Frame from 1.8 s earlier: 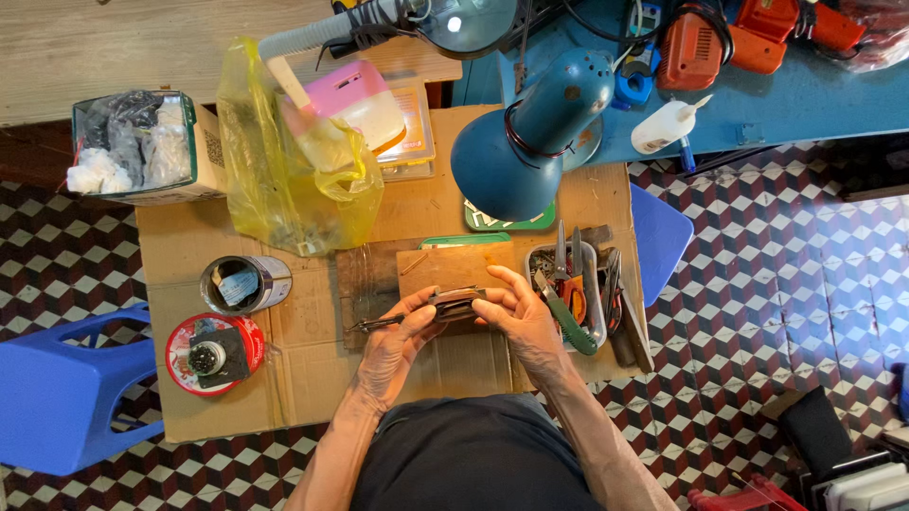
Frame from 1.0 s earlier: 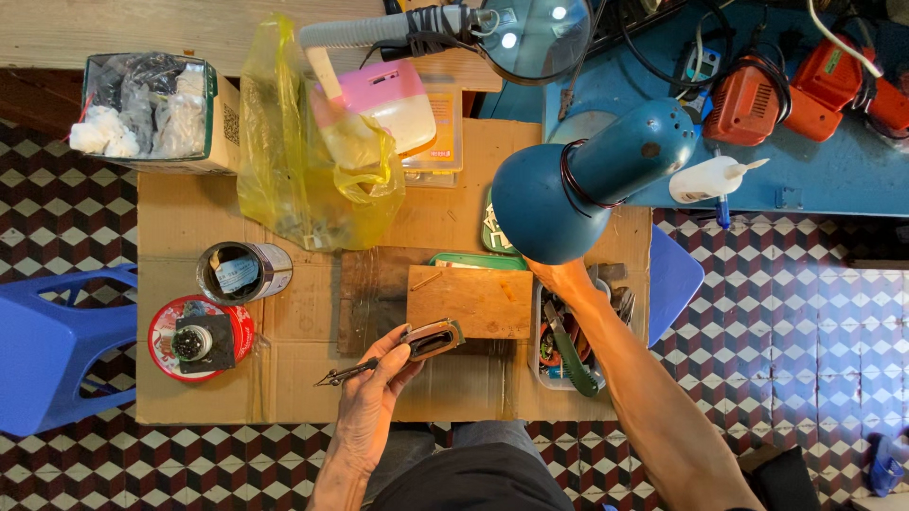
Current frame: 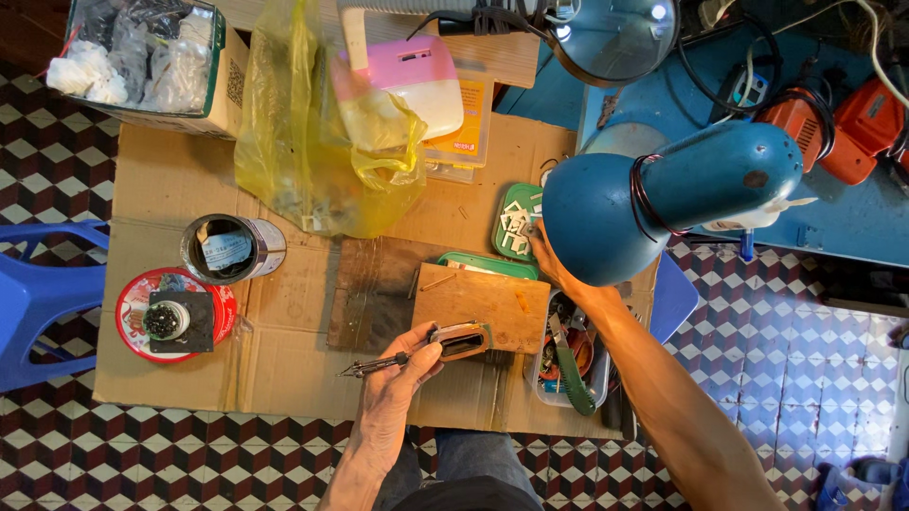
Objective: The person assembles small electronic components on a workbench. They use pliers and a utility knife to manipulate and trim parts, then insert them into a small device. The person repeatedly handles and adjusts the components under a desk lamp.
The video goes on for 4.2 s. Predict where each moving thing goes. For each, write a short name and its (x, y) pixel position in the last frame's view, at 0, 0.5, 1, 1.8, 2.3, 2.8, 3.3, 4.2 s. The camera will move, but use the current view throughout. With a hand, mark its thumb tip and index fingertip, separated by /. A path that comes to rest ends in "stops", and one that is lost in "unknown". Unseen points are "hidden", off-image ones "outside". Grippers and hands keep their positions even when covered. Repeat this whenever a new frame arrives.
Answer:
soldering gun transformer assembly: (454, 342) (477, 330) (488, 326) (478, 322) (424, 329) (411, 345) (413, 362) (499, 348)
small E-shaped metal plates: hidden hidden (577, 327) (541, 331) (514, 326) stops
left hand: (430, 350)/(435, 330) (456, 339)/(457, 315) (472, 334)/(471, 311) (458, 331)/(460, 310) (399, 339)/(403, 317) (382, 360)/(388, 335) (386, 375)/(391, 350) (487, 337)/(484, 317)
right hand: (553, 244)/(536, 228) (594, 260)/(585, 258) (596, 338)/(581, 316) (546, 344)/(544, 326) (523, 337)/(520, 324) (534, 308)/(561, 290) (561, 302)/(556, 292) (526, 365)/(517, 360)

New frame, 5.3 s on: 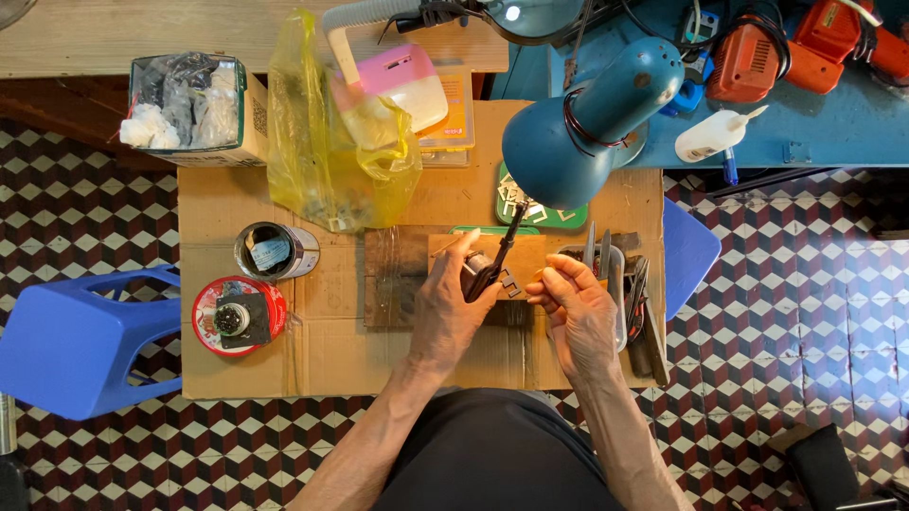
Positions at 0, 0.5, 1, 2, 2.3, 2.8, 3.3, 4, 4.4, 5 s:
soldering gun transformer assembly: (481, 274) (460, 286) (478, 297) (486, 300) (482, 308) (485, 314) (486, 324) (478, 330) (492, 328) (491, 329)
short yellowish wooden strip: (541, 274) (519, 279) hidden hidden hidden hidden hidden hidden hidden hidden
left hand: (498, 288)/(474, 233) (472, 294)/(456, 248) (478, 323)/(472, 270) (500, 323)/(485, 261) (501, 326)/(487, 280) (491, 326)/(485, 288) (479, 326)/(480, 295) (457, 322)/(470, 293) (479, 323)/(484, 294) (483, 327)/(480, 296)
right hand: (553, 276)/(550, 260) (539, 279)/(535, 269) (524, 291)/(521, 282) (525, 301)/(518, 290) (515, 300)/(509, 298) (512, 300)/(503, 295) (516, 301)/(499, 303) (508, 323)/(490, 303) (524, 313)/(507, 298) (516, 320)/(507, 304)

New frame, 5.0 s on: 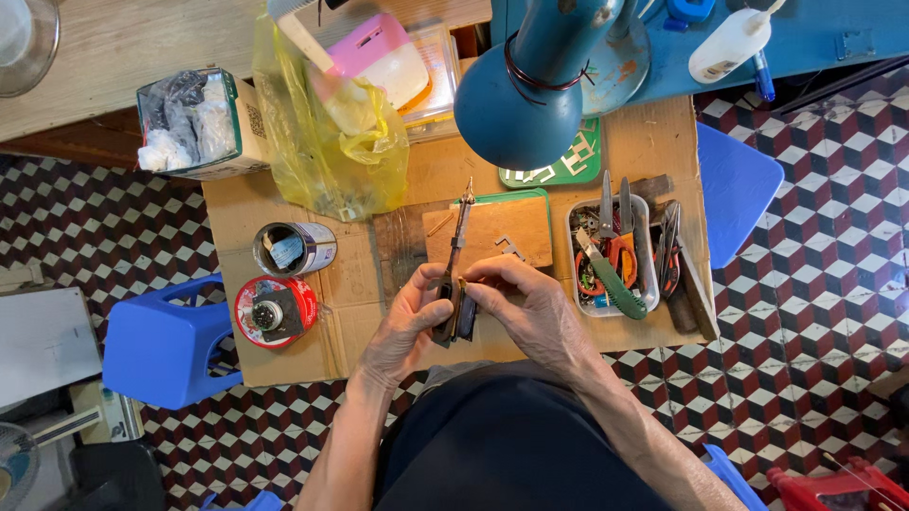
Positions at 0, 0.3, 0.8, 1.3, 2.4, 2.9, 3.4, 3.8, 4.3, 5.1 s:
soldering gun transformer assembly: (456, 305) (455, 299) (436, 290) (391, 287) (330, 334) (319, 399) (353, 387) (390, 350) (427, 287) (397, 292)
thin wooden strip: (439, 224) (439, 224) (439, 224) (439, 224) (439, 224) (439, 224) (439, 224) (439, 224) (439, 224) (480, 204)
short yellowish wooden strip: hidden hidden hidden (489, 235) (405, 265) (384, 251) (330, 269) (570, 166) hidden hidden
left hand: (445, 304)/(448, 272) (466, 311)/(455, 275) (452, 304)/(434, 261) (402, 301)/(386, 265) (337, 341)/(323, 317) (320, 403)/(319, 384) (360, 393)/(344, 373) (398, 363)/(384, 337) (435, 299)/(423, 274) (405, 298)/(395, 280)
right hand: (477, 295)/(472, 279) (480, 291)/(476, 276) (466, 277)/(463, 277) (502, 225)/(503, 230) (422, 271)/(424, 271) (395, 253)/(395, 256) (346, 269)/(348, 274) (579, 176)/(577, 179) (603, 149)/(597, 165) (482, 210)/(487, 206)

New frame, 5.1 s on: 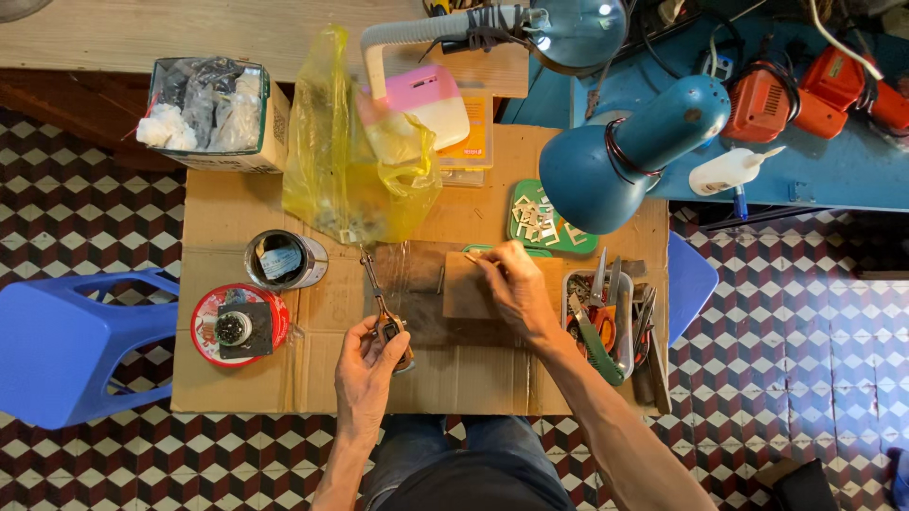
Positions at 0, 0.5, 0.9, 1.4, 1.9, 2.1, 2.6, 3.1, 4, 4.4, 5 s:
soldering gun transformer assembly: (391, 332) (345, 348) (321, 384) (329, 381) (445, 293) (454, 283) (454, 281) (445, 284) (465, 300) (473, 288) (485, 274)
thin wooden strip: (472, 258) (408, 287) (432, 277) hidden hidden hidden hidden hidden hidden hidden hidden
left hand: (402, 339)/(386, 320) (356, 352)/(340, 335) (329, 390)/(320, 377) (338, 391)/(327, 369) (458, 300)/(442, 281) (469, 290)/(449, 270) (473, 285)/(439, 252) (457, 291)/(424, 247) (444, 314)/(461, 276) (447, 300)/(463, 263) (469, 283)/(477, 261)
right hand: (480, 264)/(483, 261) (442, 356)/(435, 343) (404, 315)/(422, 295) (409, 303)/(418, 306) (558, 254)/(558, 260) (526, 215)/(536, 205) (528, 294)/(522, 289) (457, 318)/(453, 301) (484, 327)/(488, 283) (492, 318)/(498, 272) (509, 298)/(519, 255)

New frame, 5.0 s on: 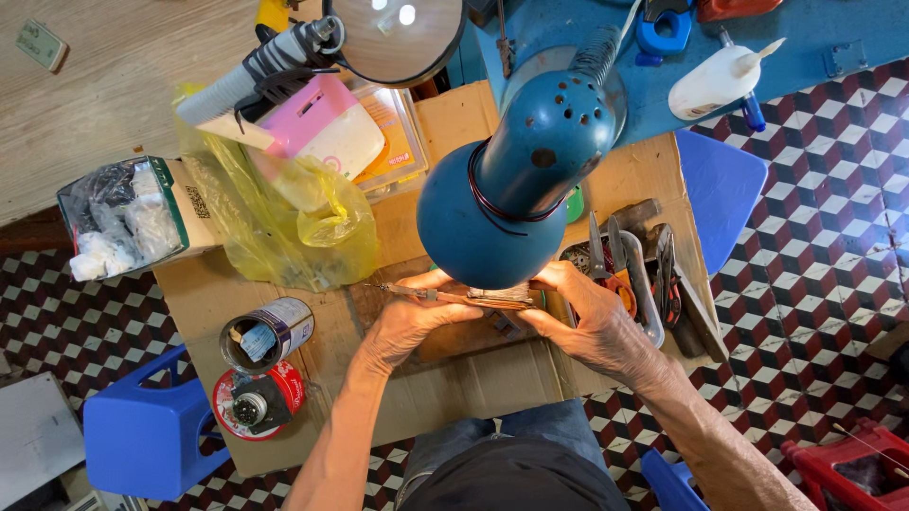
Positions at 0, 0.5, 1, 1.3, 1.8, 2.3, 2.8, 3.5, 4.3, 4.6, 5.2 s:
soldering gun transformer assembly: (490, 297) (505, 299) (492, 303) (491, 302) (482, 302) (483, 302) (481, 299) (480, 296) (480, 301) (479, 307) (480, 313)
left hand: (472, 314)/(481, 275) (467, 289)/(480, 259) (460, 286)/(489, 271) (459, 289)/(489, 277) (452, 294)/(479, 279) (449, 285)/(475, 271) (454, 285)/(471, 279) (458, 294)/(472, 280) (477, 321)/(478, 292) (477, 326)/(477, 295) (476, 336)/(477, 306)
right hand: (525, 321)/(525, 268) (504, 320)/(528, 280) (479, 320)/(508, 294) (478, 317)/(506, 295) (509, 302)/(505, 293) (519, 288)/(499, 295) (515, 280)/(496, 287) (511, 286)/(495, 280) (503, 319)/(495, 275) (505, 326)/(501, 274) (504, 334)/(503, 284)

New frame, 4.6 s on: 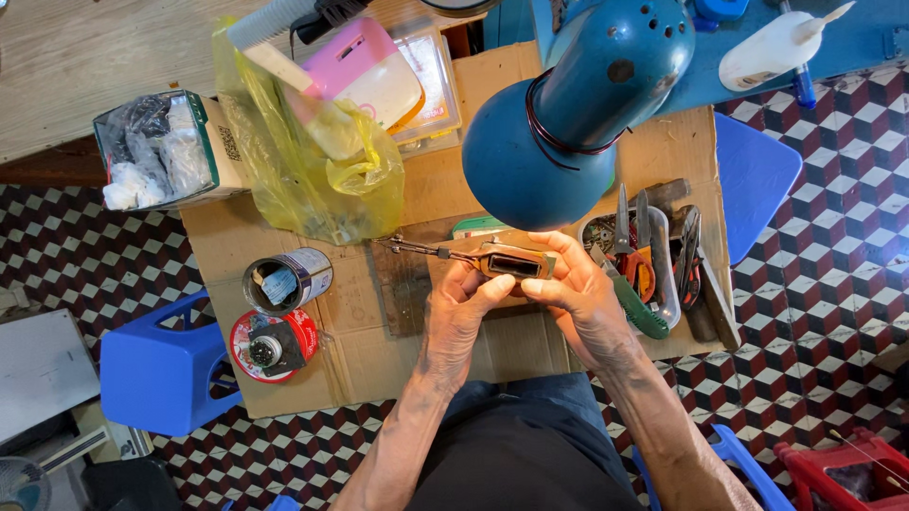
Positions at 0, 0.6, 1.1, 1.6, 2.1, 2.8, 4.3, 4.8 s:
soldering gun transformer assembly: (508, 263) (507, 270) (476, 295) (471, 304) (489, 289) (488, 273) (486, 308) (486, 308)
green-handled utility knife: (633, 302) (633, 302) (633, 302) (633, 302) (633, 302) (633, 302) (613, 263) (650, 336)
small E-shaped metal plates: hidden hidden hidden hidden hidden (530, 281) (513, 295) (564, 290)
left hand: (505, 281)/(506, 253) (503, 291)/(505, 264) (470, 309)/(470, 282) (457, 338)/(432, 292) (475, 306)/(483, 265) (482, 284)/(478, 251) (528, 309)/(532, 301) (560, 284)/(556, 248)
right hand: (533, 284)/(530, 236) (529, 294)/(531, 247) (492, 316)/(503, 269) (491, 324)/(510, 272) (506, 297)/(522, 250) (528, 289)/(543, 278) (621, 288)/(633, 261) (639, 273)/(598, 262)

